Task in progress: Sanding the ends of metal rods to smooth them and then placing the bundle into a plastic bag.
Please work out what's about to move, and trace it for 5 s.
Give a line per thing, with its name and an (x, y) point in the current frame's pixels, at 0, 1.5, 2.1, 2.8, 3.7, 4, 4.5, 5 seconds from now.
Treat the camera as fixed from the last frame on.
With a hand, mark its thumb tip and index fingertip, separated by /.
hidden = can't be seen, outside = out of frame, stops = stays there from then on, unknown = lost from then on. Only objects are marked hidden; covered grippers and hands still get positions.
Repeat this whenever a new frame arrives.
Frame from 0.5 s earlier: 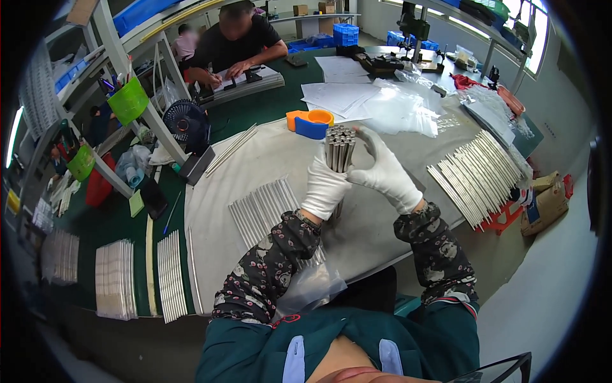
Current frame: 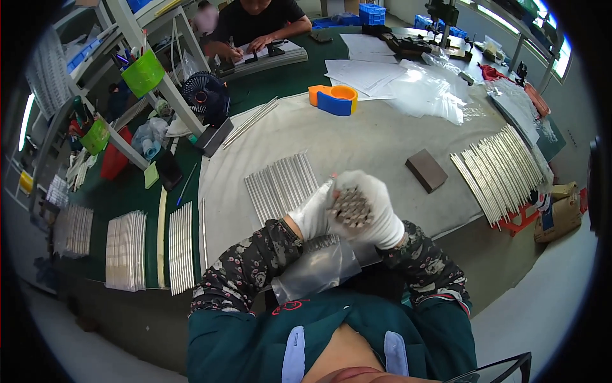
bundle of metal rods: (346, 218) (384, 154) (381, 166) (392, 162) (382, 166) (376, 166) (376, 167) (380, 170)
dark brown sanding block: (427, 170) (430, 83) (426, 155) hidden hidden hidden hidden hidden
left hand: (327, 167)/(351, 185) (405, 147)/(399, 130) (401, 165)/(395, 148) (408, 149)/(405, 126) (393, 146)/(388, 129) (389, 146)/(385, 128) (388, 144)/(386, 130) (390, 148)/(391, 134)
right hand: (326, 214)/(333, 194) (437, 101)/(439, 77) (424, 165)/(430, 152) (410, 139)/(416, 127) (396, 136)/(400, 118) (389, 139)/(392, 125) (393, 136)/(391, 127) (388, 137)/(386, 117)

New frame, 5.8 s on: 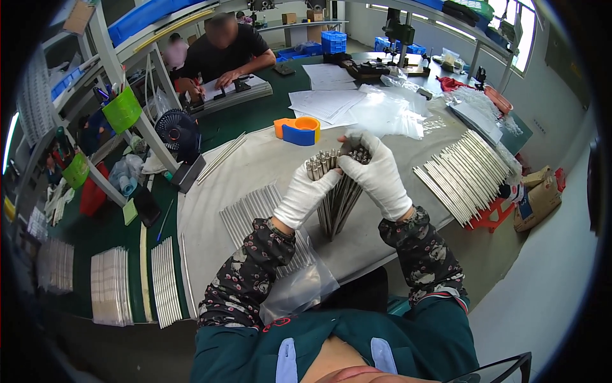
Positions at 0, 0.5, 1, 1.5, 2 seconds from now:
left hand: (340, 171)/(341, 157) (337, 173)/(338, 169) (338, 177)/(338, 172) (345, 195)/(344, 169) (360, 194)/(350, 168)
right hand: (339, 158)/(340, 147) (332, 164)/(329, 152) (328, 166)/(321, 151) (319, 177)/(329, 117) (322, 197)/(331, 139)

